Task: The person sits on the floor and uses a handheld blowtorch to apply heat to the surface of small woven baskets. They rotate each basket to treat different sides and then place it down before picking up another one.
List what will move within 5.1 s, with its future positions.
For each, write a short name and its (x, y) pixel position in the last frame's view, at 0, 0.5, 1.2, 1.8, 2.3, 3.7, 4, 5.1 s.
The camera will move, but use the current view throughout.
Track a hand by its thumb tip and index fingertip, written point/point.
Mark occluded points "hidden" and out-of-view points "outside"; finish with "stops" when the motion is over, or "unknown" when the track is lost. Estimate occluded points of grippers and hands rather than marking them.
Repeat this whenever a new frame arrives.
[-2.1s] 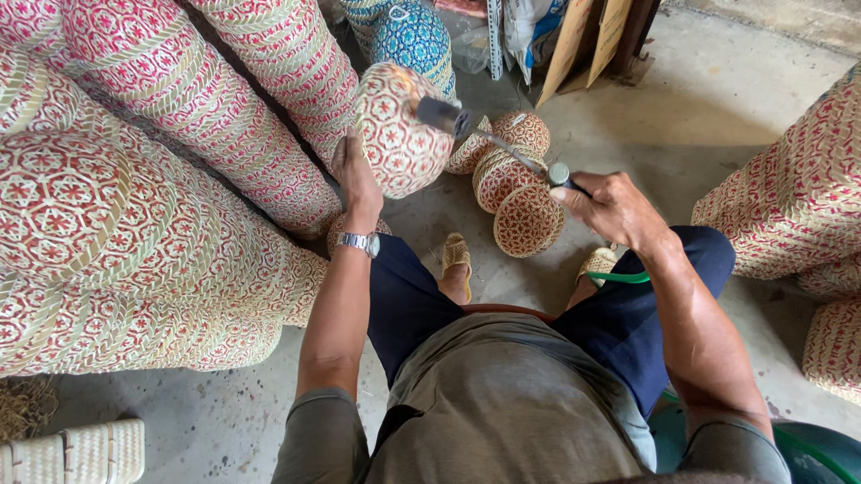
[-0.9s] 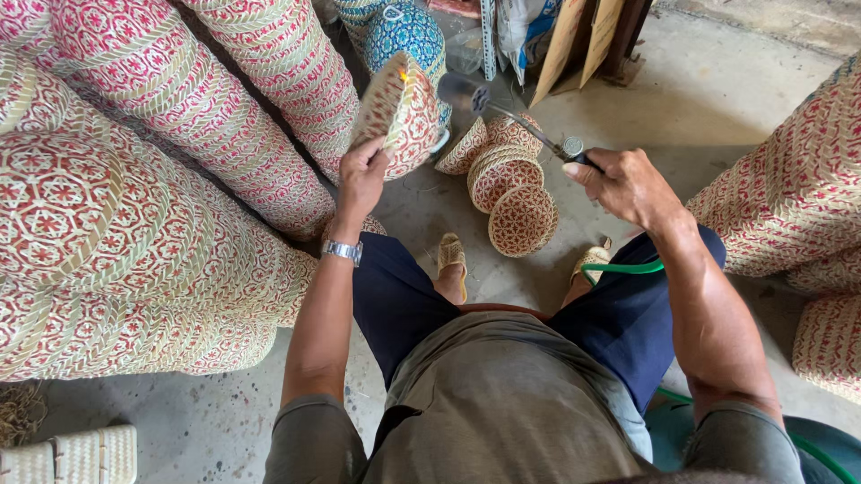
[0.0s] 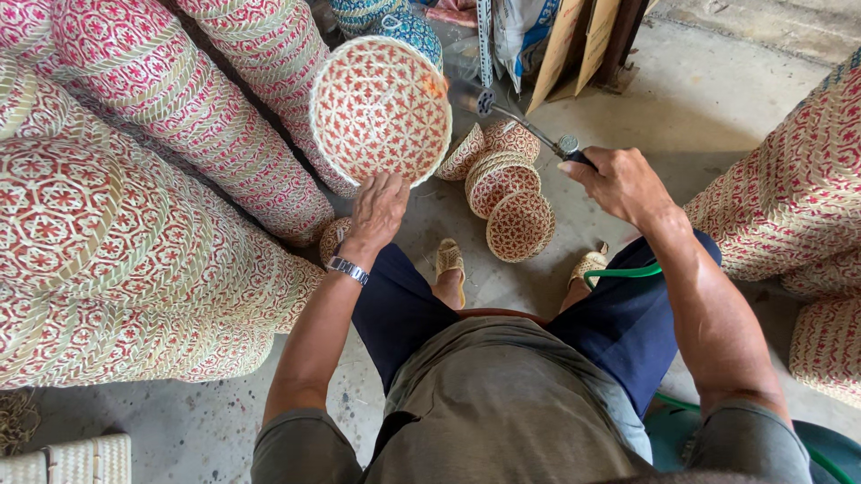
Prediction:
gas blowtorch with green hose: (535, 132) (525, 127) (560, 126) (523, 152) (473, 199) (482, 224) (503, 187) (472, 177)
small red-patterned woven basket: (381, 113) (411, 129) (482, 185) (485, 242) (444, 178) (358, 148) (372, 153) (450, 159)
left hand: (398, 193)/(403, 181) (427, 203)/(431, 192) (526, 250)/(518, 213) (434, 218)/(430, 225) (409, 218)/(406, 206) (367, 209)/(344, 202) (375, 214)/(350, 203) (417, 205)/(409, 194)
right hand: (563, 167)/(585, 179) (546, 160)/(564, 167) (539, 183)/(557, 193) (531, 200)/(552, 195) (499, 233)/(509, 228) (517, 246)/(524, 244) (531, 218)/(545, 222) (505, 213)/(513, 209)

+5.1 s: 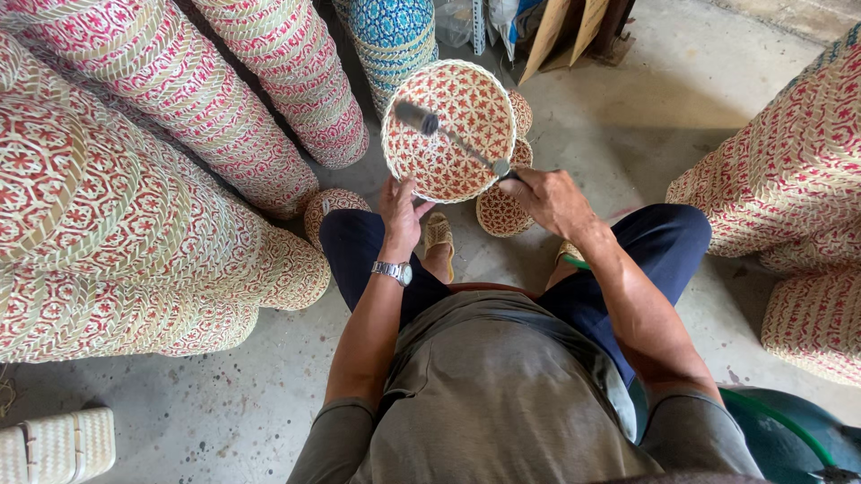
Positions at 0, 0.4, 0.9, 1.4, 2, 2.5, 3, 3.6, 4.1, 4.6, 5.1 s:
gas blowtorch with green hose: (474, 151) (525, 166) (537, 140) (530, 137) (567, 105) (564, 99) (555, 59) (528, 66) (541, 63) (542, 58) (529, 56)
small red-patterned woven basket: (448, 130) (409, 124) (423, 127) (424, 134) (458, 142) (508, 162) (394, 93) (303, 222) stops
left hand: (412, 179)/(405, 168) (369, 160)/(367, 155) (369, 156)/(373, 156) (372, 153)/(378, 159) (403, 177)/(409, 174) (487, 214)/(470, 166) (367, 108)/(364, 100) (270, 230)/(268, 246) (320, 219)/(298, 218) (308, 208)/(294, 202) (293, 198)/(292, 200)
right hand: (507, 189)/(514, 185) (561, 201)/(572, 214) (564, 188)/(574, 199) (560, 169)/(567, 196) (553, 163)/(575, 170) (553, 148)/(566, 162) (555, 97)/(557, 120) (530, 103)/(533, 122) (537, 95)/(540, 107) (537, 96)/(540, 110) (528, 95)/(529, 108)

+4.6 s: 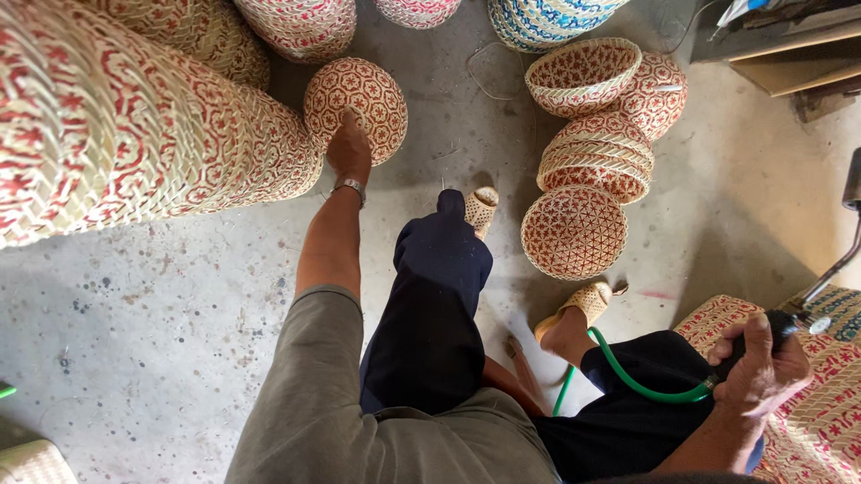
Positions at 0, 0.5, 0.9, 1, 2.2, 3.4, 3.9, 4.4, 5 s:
gas blowtorch with green hose: (823, 282) (812, 264) (821, 266) (830, 276) outside (709, 344) (748, 373) (744, 355) (740, 344)
small red-patterned woven basket: (355, 110) (354, 105) (354, 105) (377, 124) stops
small red-patterned woven basket: (573, 231) (573, 231) (573, 231) (573, 231) (512, 233) (574, 54) (592, 95) (614, 150) (620, 134)
left hand: (364, 132)/(350, 112) (352, 106)/(348, 106) (388, 108)/(375, 81) (458, 115)/(457, 86) (572, 255)/(570, 254) (537, 163)/(546, 146) (548, 211)/(532, 163) (566, 245)/(564, 200) (567, 237)/(561, 185)
right hand: (756, 317)/(738, 330) (747, 308)/(729, 320) (755, 307)/(730, 325) (763, 310)/(744, 325) (804, 324)/(789, 326) (704, 402)/(685, 416) (727, 425)/(700, 440) (716, 418)/(702, 420) (692, 412)/(694, 411)

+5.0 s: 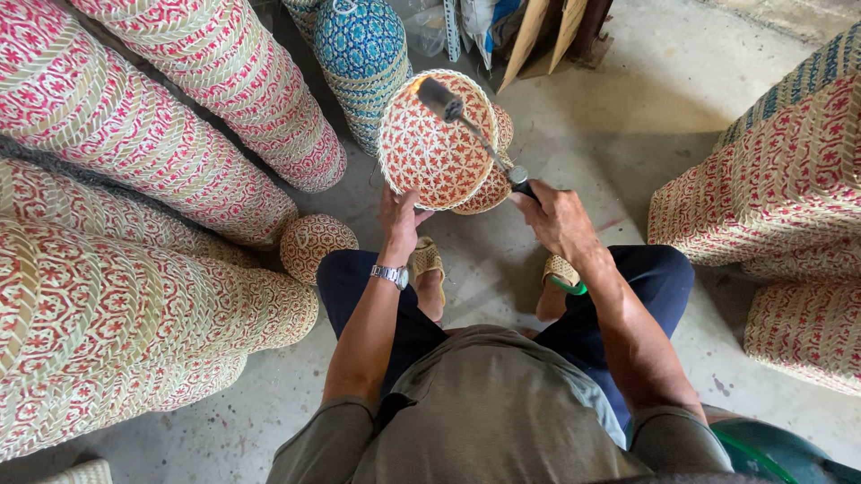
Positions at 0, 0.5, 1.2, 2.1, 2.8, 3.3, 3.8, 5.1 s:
gas blowtorch with green hose: (491, 148) (554, 140) (543, 140) (479, 203) (467, 195) (493, 229) (508, 194) (526, 179)
small red-patterned woven basket: (437, 140) (428, 142) (488, 215) (410, 151) (394, 145) (365, 143) (380, 145) (410, 168)
left hand: (415, 189)/(397, 171) (426, 200)/(424, 189) (439, 204)/(425, 172) (386, 201)/(371, 184) (385, 209)/(358, 189) (371, 203)/(351, 192) (359, 196)/(345, 189) (358, 169)/(363, 173)
right hand: (516, 201)/(529, 205) (533, 189)/(546, 205) (537, 196)/(557, 197) (502, 232)/(517, 238) (492, 228)/(506, 233) (524, 253)/(534, 263) (536, 223)/(549, 243) (553, 213)/(560, 240)

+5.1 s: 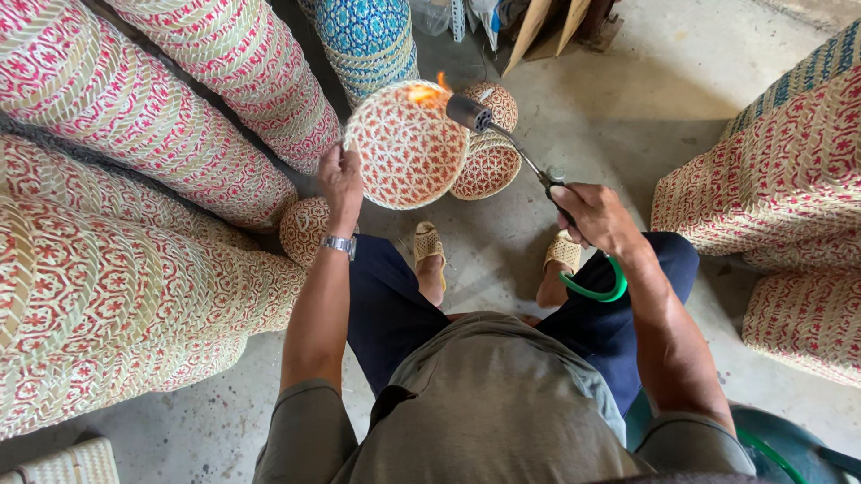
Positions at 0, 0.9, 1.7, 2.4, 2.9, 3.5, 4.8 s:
gas blowtorch with green hose: (527, 157) (534, 171) (514, 163) (532, 157) (512, 184) (541, 145) (508, 170)
small red-patterned woven basket: (406, 145) (403, 157) (411, 152) (380, 143) (373, 125) (372, 123) (383, 121)
left hand: (353, 147)/(358, 151) (381, 124)/(374, 99) (382, 156)/(388, 138) (308, 155)/(318, 155) (312, 160)/(329, 136) (299, 146)/(310, 134) (335, 135)/(345, 136)
right hand: (555, 192)/(562, 220) (578, 204)/(582, 236) (551, 188)/(559, 217) (569, 183)/(578, 217) (554, 205)/(562, 233) (582, 174)/(583, 205) (556, 188)/(571, 218)

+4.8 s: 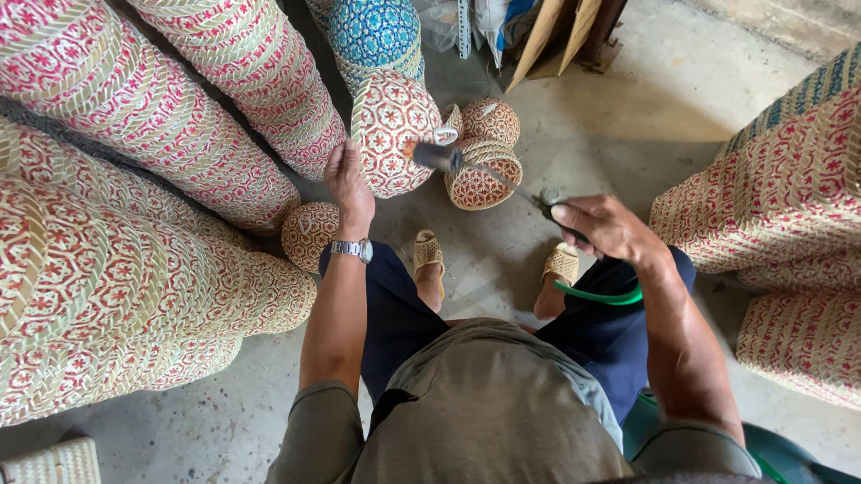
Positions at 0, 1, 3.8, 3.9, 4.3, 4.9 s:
gas blowtorch with green hose: (514, 187) (554, 163) hidden hidden (568, 151) (591, 143)
small red-patterned woven basket: (396, 133) (398, 143) (326, 346) (329, 330) (315, 290) (273, 246)
left hand: (348, 143)/(358, 145) (343, 151)/(353, 151) (326, 351)/(327, 349) (319, 348)/(318, 349) (306, 325)/(306, 317) (267, 280)/(272, 274)
right hand: (560, 207)/(573, 236) (583, 189)/(592, 221) unknown

